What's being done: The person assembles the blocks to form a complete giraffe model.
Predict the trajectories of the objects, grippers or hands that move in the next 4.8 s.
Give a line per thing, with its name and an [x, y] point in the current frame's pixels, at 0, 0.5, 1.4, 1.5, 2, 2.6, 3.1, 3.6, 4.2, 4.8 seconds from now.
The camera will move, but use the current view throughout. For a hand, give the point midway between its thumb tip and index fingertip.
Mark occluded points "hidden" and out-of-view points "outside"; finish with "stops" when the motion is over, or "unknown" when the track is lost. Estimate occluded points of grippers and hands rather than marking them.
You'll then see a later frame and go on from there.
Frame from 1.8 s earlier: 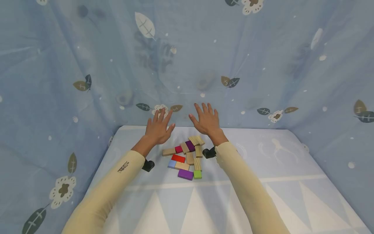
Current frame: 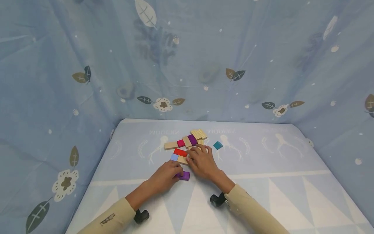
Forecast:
purple rectangular block: [183, 175] [177, 187] [178, 192] stops
plain wooden block: [183, 160] [183, 160] [181, 165] [180, 170] [179, 179] [179, 183] stops
striped-grain wooden block: [200, 158] [200, 158] [200, 158] [200, 158] [200, 158] [200, 158] [200, 158] [200, 158] [200, 158] [197, 169]
left hand: [179, 179] [173, 191] [174, 194] [172, 194] [171, 195] [173, 192] stops
right hand: [185, 156] [183, 163] [181, 168] [180, 173] [180, 180] [179, 183] [193, 160] [198, 164] [199, 159] [195, 171]

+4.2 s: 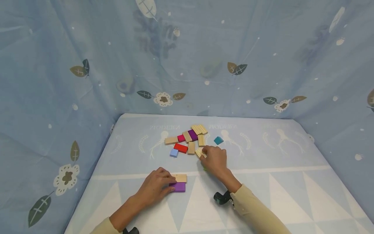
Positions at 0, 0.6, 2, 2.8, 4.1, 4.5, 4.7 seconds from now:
striped-grain wooden block: [200, 153] [198, 164] [193, 186] stops
plain wooden block: [191, 148] [191, 148] [191, 148] [191, 148] [191, 164] [192, 174] [193, 175]
right hand: [200, 154] [196, 166] [191, 188] [190, 165] [189, 165] [189, 174] [190, 175]

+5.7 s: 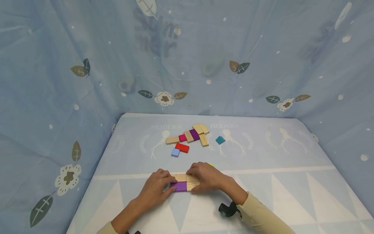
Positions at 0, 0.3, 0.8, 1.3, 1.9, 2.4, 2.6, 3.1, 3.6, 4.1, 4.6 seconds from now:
fine-grained wooden block: [204, 140] [204, 140] [203, 139] [201, 157] [197, 200] stops
lime green square block: [212, 165] [212, 165] [212, 165] [212, 165] [212, 165] [212, 165] [212, 165] [210, 167] [205, 190] [198, 226] [198, 224]
right hand: [187, 184] [189, 163] [201, 142] [198, 159] [196, 206] [191, 205] [191, 201] [208, 167] [202, 192] [194, 228] [193, 226]

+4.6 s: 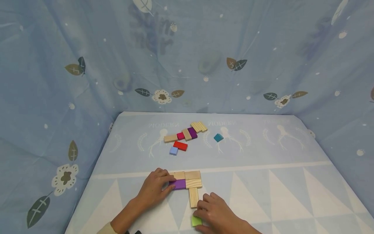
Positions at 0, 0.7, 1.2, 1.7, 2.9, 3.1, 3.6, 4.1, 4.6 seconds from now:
lime green square block: [197, 221] [197, 216] stops
left hand: [174, 184] [174, 184] [174, 184] [174, 184] [174, 184] [174, 184] [174, 184] [174, 158] [167, 138]
right hand: [192, 224] [194, 221] [195, 218] [190, 212] [190, 206] [190, 198] [190, 201] [191, 204] [192, 204]

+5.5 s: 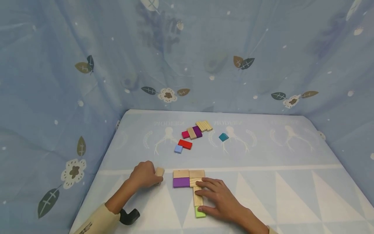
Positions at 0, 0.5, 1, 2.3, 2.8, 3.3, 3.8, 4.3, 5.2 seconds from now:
plain wooden block: [160, 173] [169, 202] [175, 198] [178, 196] stops
light blue square block: [178, 149] [178, 149] [178, 149] [178, 149] [173, 154] [174, 214] [178, 211] stops
left hand: [154, 179] [164, 207] [171, 205] [175, 150] [172, 155] [173, 211] [178, 210] [178, 209] [175, 195]

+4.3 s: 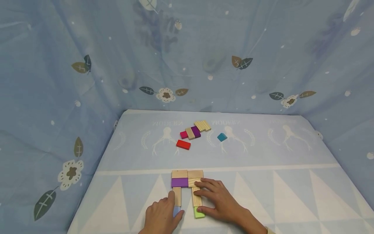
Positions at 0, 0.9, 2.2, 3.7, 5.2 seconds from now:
red rectangular block: [183, 145] [183, 145] [183, 144] [210, 162] [207, 168]
left hand: [176, 209] [174, 196] [176, 199] unknown
right hand: [194, 203] [194, 203] [182, 146] [208, 163] [204, 170]

